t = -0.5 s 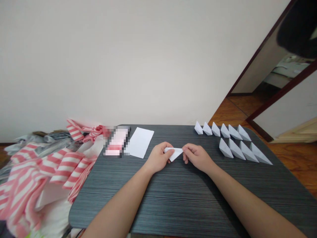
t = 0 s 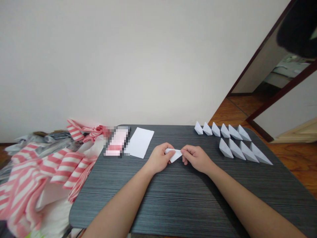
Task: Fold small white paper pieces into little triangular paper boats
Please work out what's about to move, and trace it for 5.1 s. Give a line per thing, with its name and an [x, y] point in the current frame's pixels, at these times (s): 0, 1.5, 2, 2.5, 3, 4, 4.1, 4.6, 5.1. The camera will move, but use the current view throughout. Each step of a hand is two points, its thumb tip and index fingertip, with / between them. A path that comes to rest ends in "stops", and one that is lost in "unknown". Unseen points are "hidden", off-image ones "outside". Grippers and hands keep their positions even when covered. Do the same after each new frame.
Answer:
left hand: [174, 151]/[174, 152] [174, 150]/[175, 155] [173, 148]/[173, 153] [174, 149]/[174, 154] [174, 149]/[175, 154] [172, 146]/[173, 148] [172, 146]/[173, 148] [178, 152]/[178, 151] [180, 157]/[179, 151]
right hand: [182, 151]/[183, 158] [182, 152]/[184, 161] [183, 151]/[185, 159] [183, 153]/[184, 158] [183, 150]/[187, 159] [186, 148]/[185, 154] [184, 151]/[182, 150] [184, 152]/[178, 148] [183, 152]/[181, 153]

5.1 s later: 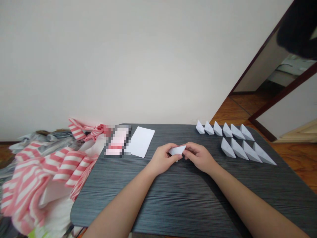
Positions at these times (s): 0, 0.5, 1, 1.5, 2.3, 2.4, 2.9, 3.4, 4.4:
left hand: [181, 156]/[180, 150] [178, 153]/[178, 153] [178, 153]/[177, 157] [176, 149]/[178, 150] [177, 152]/[177, 157] [178, 151]/[179, 155] [177, 151]/[177, 154] [177, 151]/[177, 151] [178, 154]/[179, 158]
right hand: [184, 152]/[182, 152] [184, 151]/[183, 151] [182, 153]/[180, 154] [183, 156]/[181, 152] [184, 150]/[184, 155] [184, 149]/[185, 152] [185, 149]/[184, 148] [184, 150]/[184, 153] [181, 157]/[183, 159]

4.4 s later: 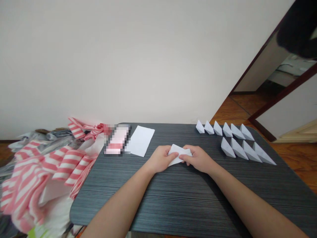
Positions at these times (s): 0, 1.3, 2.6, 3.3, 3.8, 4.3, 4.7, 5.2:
folded white paper piece: [178, 154] [177, 154] [176, 151] [177, 154] [177, 153] [178, 152] [178, 150] [180, 146]
left hand: [178, 153]/[178, 157] [178, 152]/[179, 157] [175, 150]/[176, 154] [178, 153]/[176, 157] [177, 152]/[177, 156] [177, 151]/[177, 154] [176, 149]/[174, 153] [173, 146]/[173, 148]
right hand: [181, 157]/[183, 158] [182, 153]/[183, 161] [185, 148]/[183, 157] [182, 154]/[183, 159] [183, 153]/[183, 157] [183, 152]/[184, 157] [183, 151]/[184, 156] [185, 148]/[186, 152]

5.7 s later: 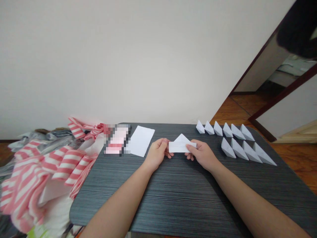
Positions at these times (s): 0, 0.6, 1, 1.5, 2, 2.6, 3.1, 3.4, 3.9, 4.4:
folded white paper piece: [181, 144] [179, 146] [176, 147] [179, 153] [182, 156] [180, 149] [177, 152] [177, 151] stops
left hand: [168, 140]/[172, 145] [173, 145]/[172, 148] [174, 146]/[173, 147] [177, 150]/[175, 144] [172, 144]/[179, 151] [174, 147]/[173, 148] [176, 148]/[176, 149] [176, 149]/[176, 150] [174, 146]/[173, 148] [176, 149]/[175, 150]
right hand: [187, 146]/[188, 150] [186, 147]/[187, 153] [187, 146]/[188, 153] [187, 151]/[179, 147] [185, 151]/[180, 150] [185, 148]/[185, 147] [184, 150]/[181, 149] [186, 149]/[182, 145] [186, 155]/[178, 152] [184, 152]/[182, 154]

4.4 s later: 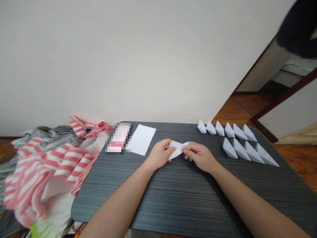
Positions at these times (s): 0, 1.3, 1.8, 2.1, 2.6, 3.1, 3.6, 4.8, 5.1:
folded white paper piece: [176, 149] [183, 138] [181, 139] [179, 141] [178, 142] [176, 144] [178, 145] [178, 148] [178, 148]
left hand: [178, 148]/[176, 149] [175, 145]/[177, 144] [172, 142]/[173, 143] [174, 144]/[171, 136] [174, 144]/[174, 144] [177, 148]/[177, 146] [177, 147]/[176, 150] [178, 151]/[179, 154] [178, 151]/[179, 154]
right hand: [185, 151]/[183, 154] [192, 142]/[189, 143] [191, 143]/[187, 145] [189, 145]/[185, 148] [186, 148]/[184, 146] [186, 148]/[185, 148] [184, 152]/[182, 144] [183, 154]/[181, 153] [183, 154]/[182, 154]

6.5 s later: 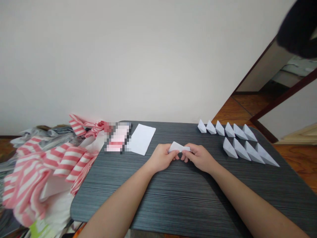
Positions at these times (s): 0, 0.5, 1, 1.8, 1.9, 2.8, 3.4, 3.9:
left hand: [178, 151]/[179, 156] [179, 152]/[179, 157] [177, 151]/[179, 154] [176, 145]/[178, 150] [175, 145]/[177, 149] [175, 144]/[175, 146] [176, 146]/[175, 137] [180, 152]/[179, 144]
right hand: [184, 152]/[183, 155] [183, 152]/[183, 156] [184, 150]/[184, 155] [186, 146]/[187, 152] [187, 146]/[187, 152] [187, 146]/[189, 152] [187, 147]/[189, 154] [185, 151]/[183, 151]

